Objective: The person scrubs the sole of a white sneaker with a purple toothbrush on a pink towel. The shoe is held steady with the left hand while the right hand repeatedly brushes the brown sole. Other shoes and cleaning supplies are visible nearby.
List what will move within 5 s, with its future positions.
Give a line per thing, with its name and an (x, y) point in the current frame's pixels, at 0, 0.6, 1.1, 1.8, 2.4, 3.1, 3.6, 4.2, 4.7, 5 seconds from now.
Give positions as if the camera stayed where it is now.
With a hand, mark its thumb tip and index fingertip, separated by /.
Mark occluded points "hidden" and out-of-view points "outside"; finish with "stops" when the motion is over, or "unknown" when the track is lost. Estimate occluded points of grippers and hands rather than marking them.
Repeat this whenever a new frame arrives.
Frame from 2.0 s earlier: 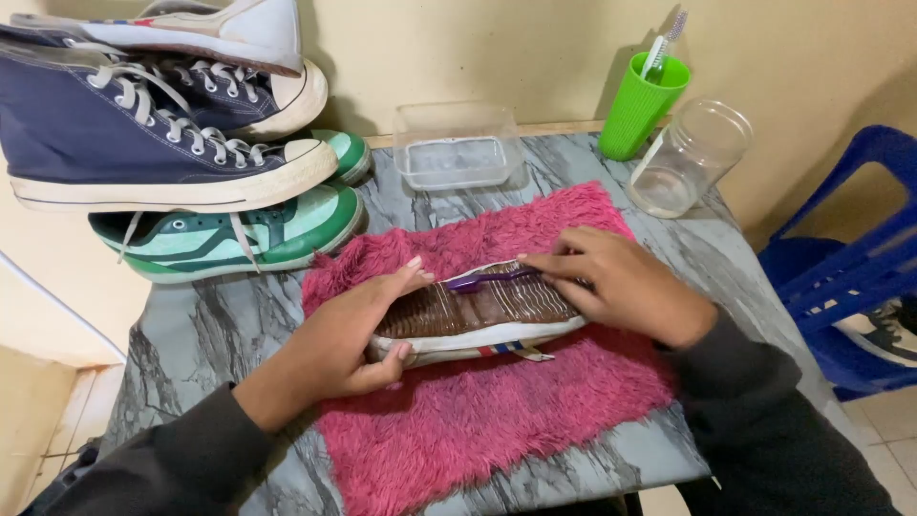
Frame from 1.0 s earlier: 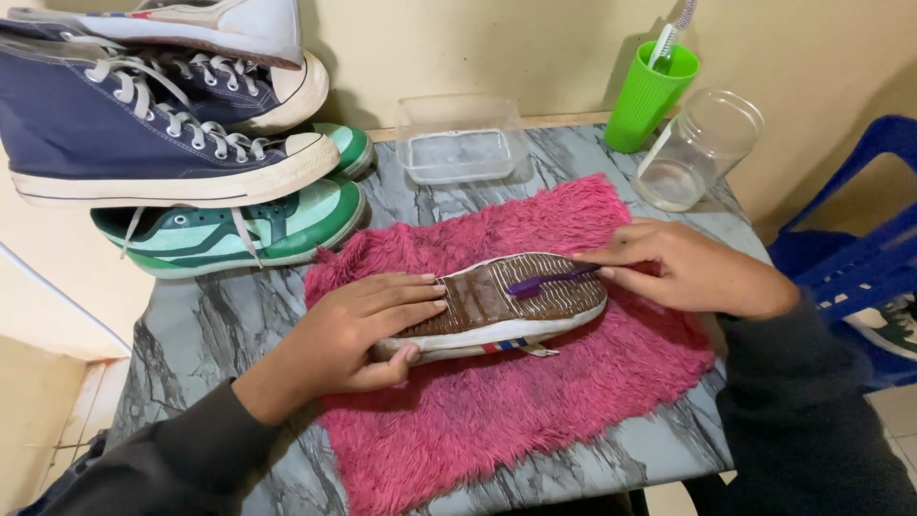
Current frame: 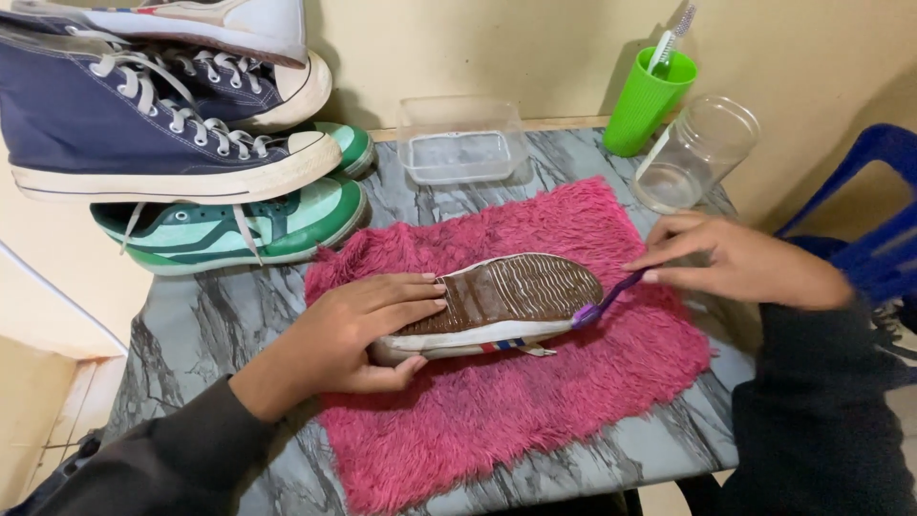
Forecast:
purple toothbrush: (625, 284) (599, 297) (473, 314) (487, 309) (534, 288) (534, 277) (510, 275) (513, 267) (479, 266) (470, 275)
left hand: (424, 363)/(443, 309) (422, 360)/(441, 308) (426, 379)/(432, 266) (422, 391)/(435, 262) (432, 387)/(444, 309) (435, 374)/(445, 309) (439, 363)/(448, 333) (419, 348)/(408, 278) (419, 352)/(394, 277) (418, 353)/(388, 277)
right hand: (659, 282)/(624, 269) (630, 297)/(597, 280) (504, 311)/(479, 291) (515, 305)/(502, 288) (561, 280)/(544, 268) (556, 277)/(538, 265) (543, 277)/(530, 264) (546, 272)/(533, 259) (513, 266)/(499, 255) (501, 275)/(488, 265)

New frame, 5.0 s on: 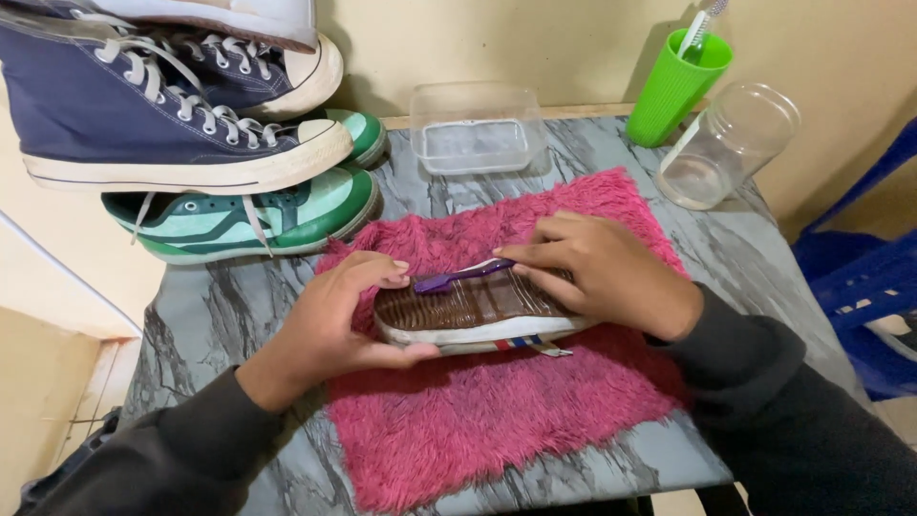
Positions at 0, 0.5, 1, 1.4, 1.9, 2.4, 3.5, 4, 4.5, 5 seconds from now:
purple toothbrush: (484, 269) (516, 273) (555, 128) (540, 131) (550, 128) (564, 276) (533, 288) (529, 289) (482, 282) (486, 294)
left hand: (429, 348)/(399, 271) (427, 350)/(401, 272) (444, 354)/(438, 323) (444, 356)/(437, 331) (442, 359)/(435, 324) (442, 371)/(441, 308) (443, 364)/(453, 299) (439, 363)/(451, 273) (434, 366)/(430, 243) (433, 369)/(431, 244)
right hand: (517, 269)/(503, 259) (553, 271)/(534, 260) (581, 149)/(585, 133) (561, 138)/(559, 126) (588, 138)/(579, 126) (606, 267)/(573, 258) (582, 271)/(559, 268) (575, 275)/(552, 271) (541, 277)/(522, 275) (543, 287)/(523, 283)

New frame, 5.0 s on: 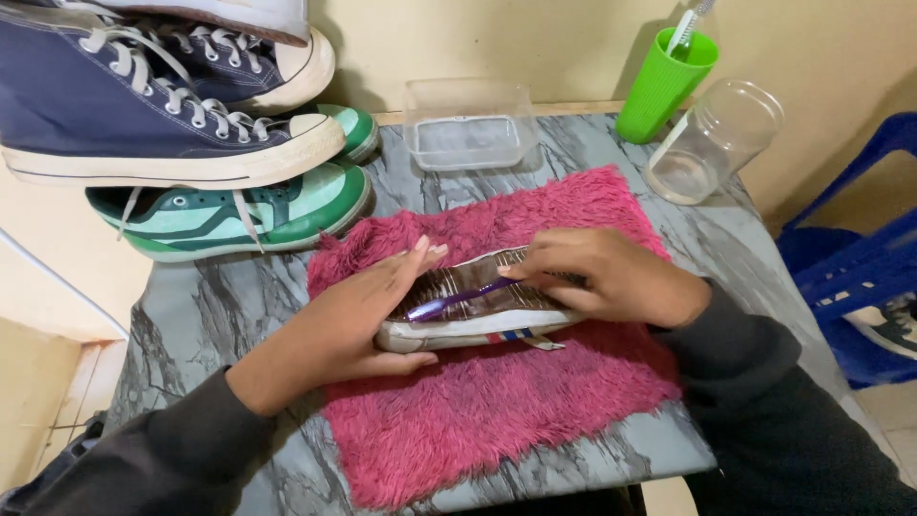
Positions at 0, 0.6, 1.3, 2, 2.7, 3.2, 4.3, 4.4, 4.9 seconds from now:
purple toothbrush: (480, 291) (617, 255) (621, 275) (630, 264) (579, 261) (549, 261) (511, 271) (545, 250) (613, 250)
left hand: (428, 365)/(425, 241) (439, 364)/(453, 302) (435, 359)/(452, 300) (437, 358)/(452, 298) (439, 361)/(453, 302) (442, 360)/(454, 302) (435, 356)/(422, 250) (435, 360)/(417, 244) (435, 361)/(435, 243)
right hand: (536, 283)/(516, 280) (653, 255)/(636, 260) (657, 274)/(626, 264) (669, 262)/(639, 253) (610, 266)/(598, 266) (576, 265)/(575, 258) (556, 280)/(545, 262) (580, 261)/(574, 248) (651, 260)/(634, 264)

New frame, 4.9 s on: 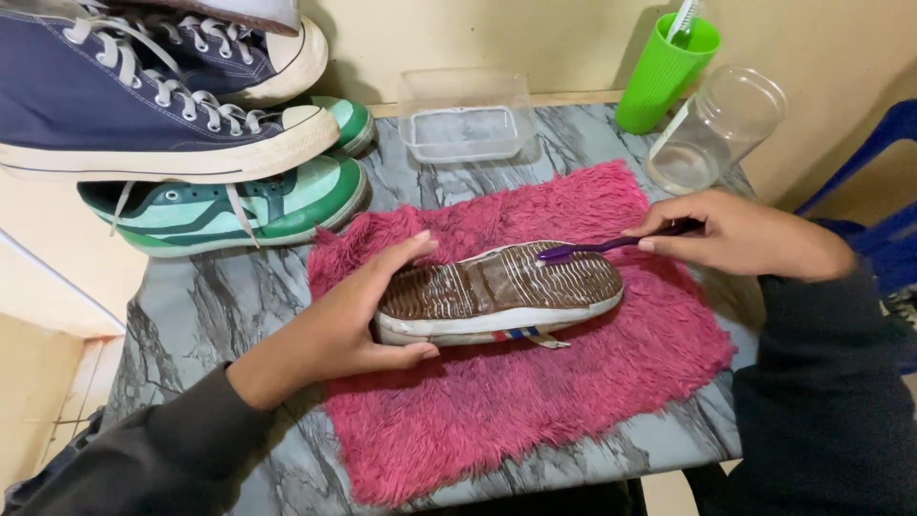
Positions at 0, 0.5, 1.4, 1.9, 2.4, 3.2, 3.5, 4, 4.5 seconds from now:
purple toothbrush: (612, 244) (627, 245) (577, 262) (572, 262) (554, 273) (521, 276) (531, 271) (535, 248) (625, 235)
left hand: (432, 357)/(430, 237) (440, 368)/(453, 309) (446, 361)/(454, 311) (447, 359)/(456, 311) (447, 359)/(456, 312) (443, 360)/(447, 313) stops
right hand: (650, 253)/(633, 257) (667, 250)/(640, 250) (614, 271)/(598, 269) (608, 269)/(592, 262) (588, 278)/(576, 273) (563, 277)/(551, 273) (567, 270)/(558, 266) (570, 257)/(561, 249) (660, 241)/(639, 239)

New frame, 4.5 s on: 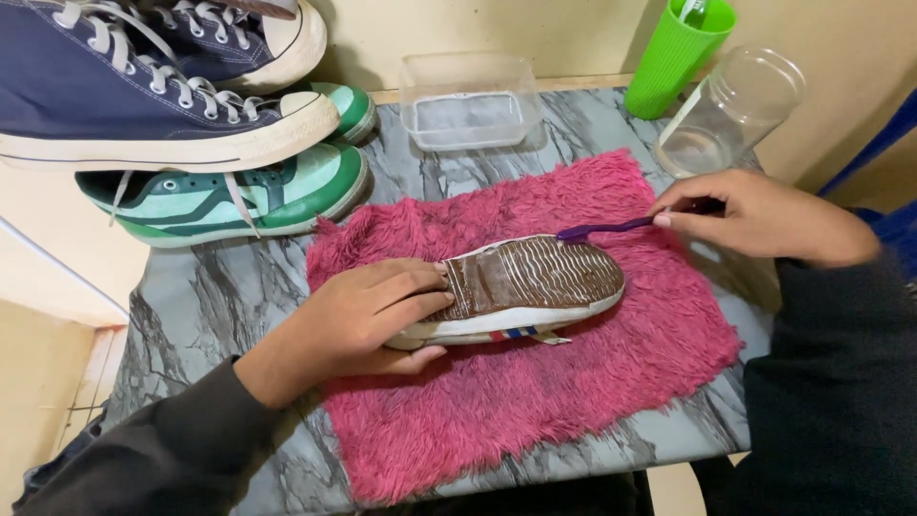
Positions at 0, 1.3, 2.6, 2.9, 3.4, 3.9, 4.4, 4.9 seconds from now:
purple toothbrush: (632, 224) (656, 265) (580, 239) (639, 228) (653, 240) (672, 260) (678, 258) (654, 264)
right hand: (668, 230)/(645, 227) (687, 260)/(659, 262) (609, 241)/(593, 229) (671, 234)/(647, 226) (682, 242)/(658, 247) (703, 258)/(680, 265) (714, 254)/(690, 259) (684, 267)/(658, 268)

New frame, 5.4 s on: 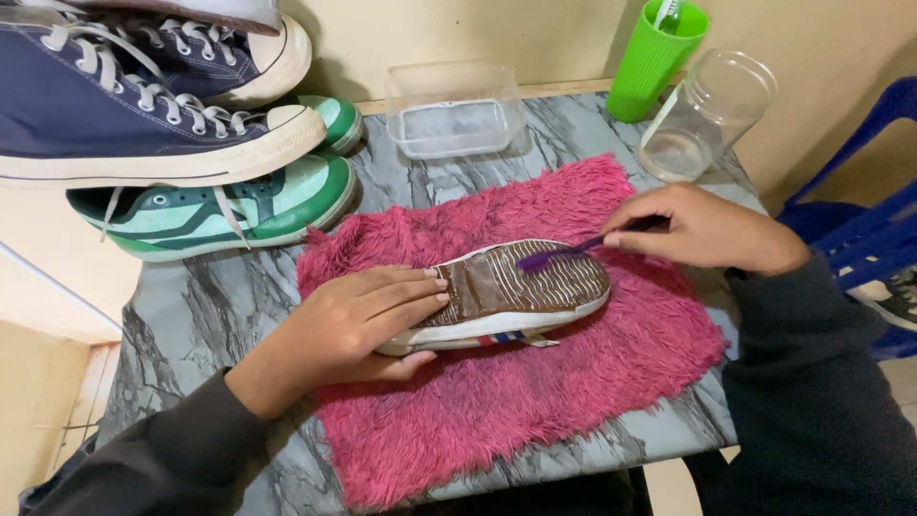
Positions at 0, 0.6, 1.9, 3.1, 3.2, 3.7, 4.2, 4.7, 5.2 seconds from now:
purple toothbrush: (587, 245) (556, 257) (539, 252) (540, 250) (535, 255) (511, 257) (506, 258) (604, 237) (600, 229)
left hand: (438, 354)/(444, 304) (439, 354)/(443, 302) (439, 354)/(443, 303) (435, 353)/(442, 307) (433, 355)/(433, 308) (433, 353)/(424, 311) (430, 353)/(430, 296) (439, 351)/(438, 306) (438, 351)/(438, 305)
right hand: (617, 249)/(594, 243) (589, 256)/(578, 248) (569, 251)/(563, 240) (572, 248)/(567, 237) (565, 252)/(558, 241) (544, 251)/(542, 242) (545, 253)/(539, 244) (637, 241)/(613, 235) (627, 235)/(613, 231)

